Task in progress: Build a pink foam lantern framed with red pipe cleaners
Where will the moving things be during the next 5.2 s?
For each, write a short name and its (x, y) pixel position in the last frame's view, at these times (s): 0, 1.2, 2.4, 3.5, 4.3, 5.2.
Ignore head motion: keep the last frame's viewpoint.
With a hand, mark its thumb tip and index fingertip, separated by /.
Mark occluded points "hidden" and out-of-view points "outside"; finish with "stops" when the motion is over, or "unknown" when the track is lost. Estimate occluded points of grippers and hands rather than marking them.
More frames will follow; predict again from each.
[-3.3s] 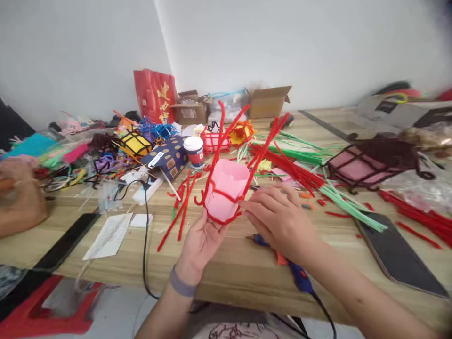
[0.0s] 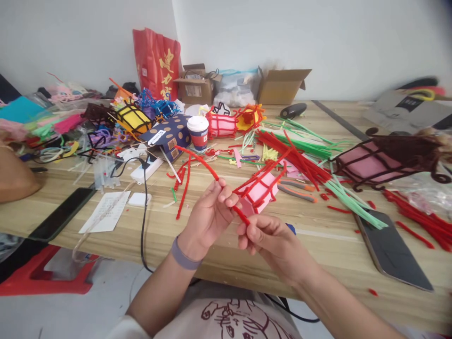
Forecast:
long red pipe cleaner: (218, 180) (229, 233) (201, 225) (218, 219) (213, 203) (205, 184)
left hand: (224, 180)/(223, 186) (246, 216)/(263, 228) (242, 230)/(245, 246) (237, 215)/(239, 245) (238, 213)/(243, 229) (253, 216)/(265, 227)
right hand: (244, 227)/(238, 237) (323, 203)/(311, 197) (307, 234)/(292, 262) (298, 263)/(281, 282) (280, 302)/(280, 328) (269, 287)/(259, 306)

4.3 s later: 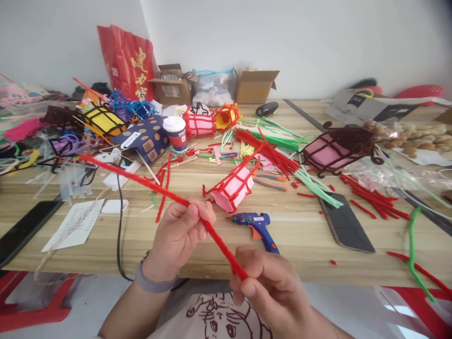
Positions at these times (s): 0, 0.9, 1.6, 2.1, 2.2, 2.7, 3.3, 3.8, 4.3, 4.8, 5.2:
pink foam lantern with red frame and long loose ends: (234, 190) (234, 190) (234, 190) (234, 190) (233, 190) (224, 181) (212, 180) (209, 181) (206, 183) stops
long red pipe cleaner: (177, 199) (169, 181) (223, 159) (347, 200) (341, 190) (285, 183) (272, 183) stops
blue hot glue gun: (258, 225) (258, 225) (258, 225) (258, 225) (258, 225) (258, 225) (248, 217) (220, 193) (195, 192) (198, 194) (192, 193)
left hand: (201, 205)/(209, 220) (214, 206)/(226, 215) (249, 213)/(243, 232) (232, 206)/(232, 212) (236, 205)/(235, 211) (215, 182)/(213, 185) (204, 181)/(203, 182) (211, 186)/(211, 189) (214, 188)/(215, 193) stops
right hand: (242, 282)/(244, 305) (237, 271)/(230, 291) (261, 240)/(244, 233) (293, 204)/(288, 206) (288, 194)/(286, 199) (263, 188)/(268, 191) (260, 240)/(266, 237) (262, 226)/(265, 226) (252, 214)/(258, 226) (250, 215)/(257, 226) (246, 216)/(250, 224)

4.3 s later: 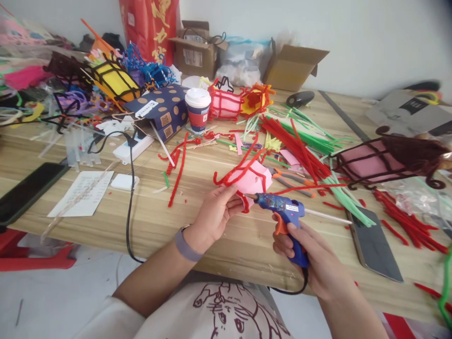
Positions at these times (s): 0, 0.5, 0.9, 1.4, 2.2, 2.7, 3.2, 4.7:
pink foam lantern with red frame and long loose ends: (249, 181) (250, 181) (249, 182) (249, 182) (251, 182) (251, 182) (253, 182) (261, 184)
blue hot glue gun: (288, 214) (290, 215) (296, 218) (294, 218) (296, 220) (294, 220) (292, 220) (321, 205)
right hand: (285, 222)/(287, 235) (283, 222)/(285, 234) (279, 223)/(276, 231) (279, 222)/(276, 229) (278, 221)/(282, 235) (277, 223)/(286, 238) (278, 223)/(277, 237) (302, 201)/(292, 206)

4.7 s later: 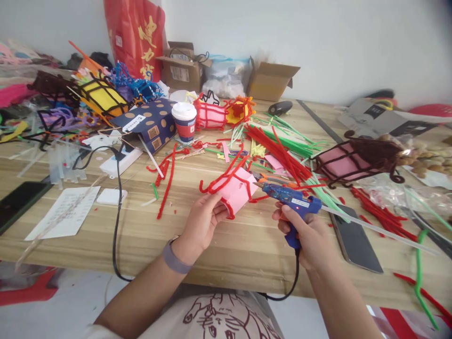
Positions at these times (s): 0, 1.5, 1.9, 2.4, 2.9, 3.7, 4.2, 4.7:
pink foam lantern with red frame and long loose ends: (235, 190) (236, 189) (236, 189) (231, 184) (216, 178) (225, 184) (229, 190) (229, 190)
long red pipe cleaner: (291, 189) (291, 189) (291, 189) (291, 189) (291, 189) (291, 177) (259, 176) (259, 177)
blue hot glue gun: (297, 205) (292, 203) (292, 202) (314, 215) (259, 238) (255, 235) stops
left hand: (227, 192)/(225, 192) (227, 192)/(225, 192) (227, 191)/(225, 192) (218, 186)/(217, 188) (194, 177)/(196, 179) (198, 178)/(208, 176) (207, 180)/(215, 181) (210, 185)/(213, 184)
right hand: (281, 203)/(276, 208) (276, 200)/(278, 212) (275, 200)/(279, 213) (289, 214)/(285, 217) (253, 243)/(256, 247) (270, 181)/(261, 180) (241, 177)/(238, 182) (240, 178)/(238, 184)

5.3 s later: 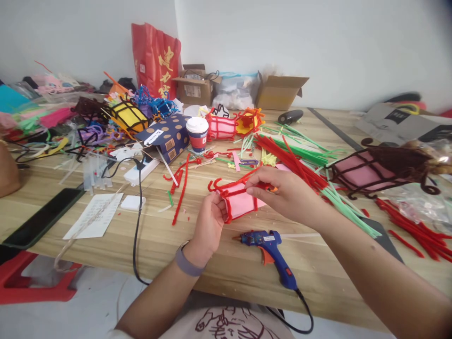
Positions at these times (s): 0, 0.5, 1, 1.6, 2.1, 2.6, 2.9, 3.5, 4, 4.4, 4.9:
long red pipe cleaner: (268, 187) (257, 176) (267, 189) (266, 191) (268, 192) (270, 191) (265, 192) (270, 183) (263, 183) (261, 183) (259, 182)
left hand: (218, 189)/(229, 190) (203, 183)/(235, 188) (202, 188)/(235, 189) (206, 187)/(237, 189) (207, 186)/(237, 189) (220, 191)/(233, 192) (217, 202)/(220, 194) (221, 202)/(219, 200) stops
right hand: (248, 188)/(247, 194) (256, 180)/(253, 182) (250, 188)/(252, 195) (250, 190)/(251, 197) (251, 190)/(251, 198) (248, 191)/(245, 197) (244, 193)/(242, 200) (258, 187)/(260, 193) (261, 194)/(265, 199) (258, 194)/(264, 199) (256, 194)/(260, 197)

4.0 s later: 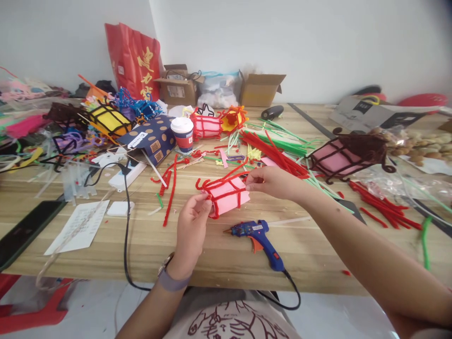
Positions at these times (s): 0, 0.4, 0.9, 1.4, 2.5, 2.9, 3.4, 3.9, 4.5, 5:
pink foam lantern with red frame and long loose ends: (227, 196) (227, 195) (227, 195) (226, 196) (235, 198) (236, 197) (233, 203) (235, 215) (236, 219) (238, 220)
long red pipe cleaner: (246, 175) (245, 176) (243, 175) (243, 176) (247, 165) (257, 162) (250, 166) (246, 177) (243, 183) (242, 184)
left hand: (214, 197)/(209, 196) (212, 198)/(209, 196) (212, 197)/(209, 196) (211, 197)/(207, 195) (214, 215)/(218, 213) (213, 217)/(219, 214) (200, 223)/(235, 218) (223, 231)/(244, 214) (209, 224)/(234, 212) (210, 216)/(243, 221)
right hand: (247, 187)/(251, 191) (244, 187)/(250, 191) (243, 187)/(247, 190) (241, 189)/(247, 190) (259, 202)/(263, 204) (261, 201)/(263, 204) (262, 205)/(265, 208) (263, 211)/(266, 216) (266, 215)/(268, 219) (265, 213)/(269, 214)

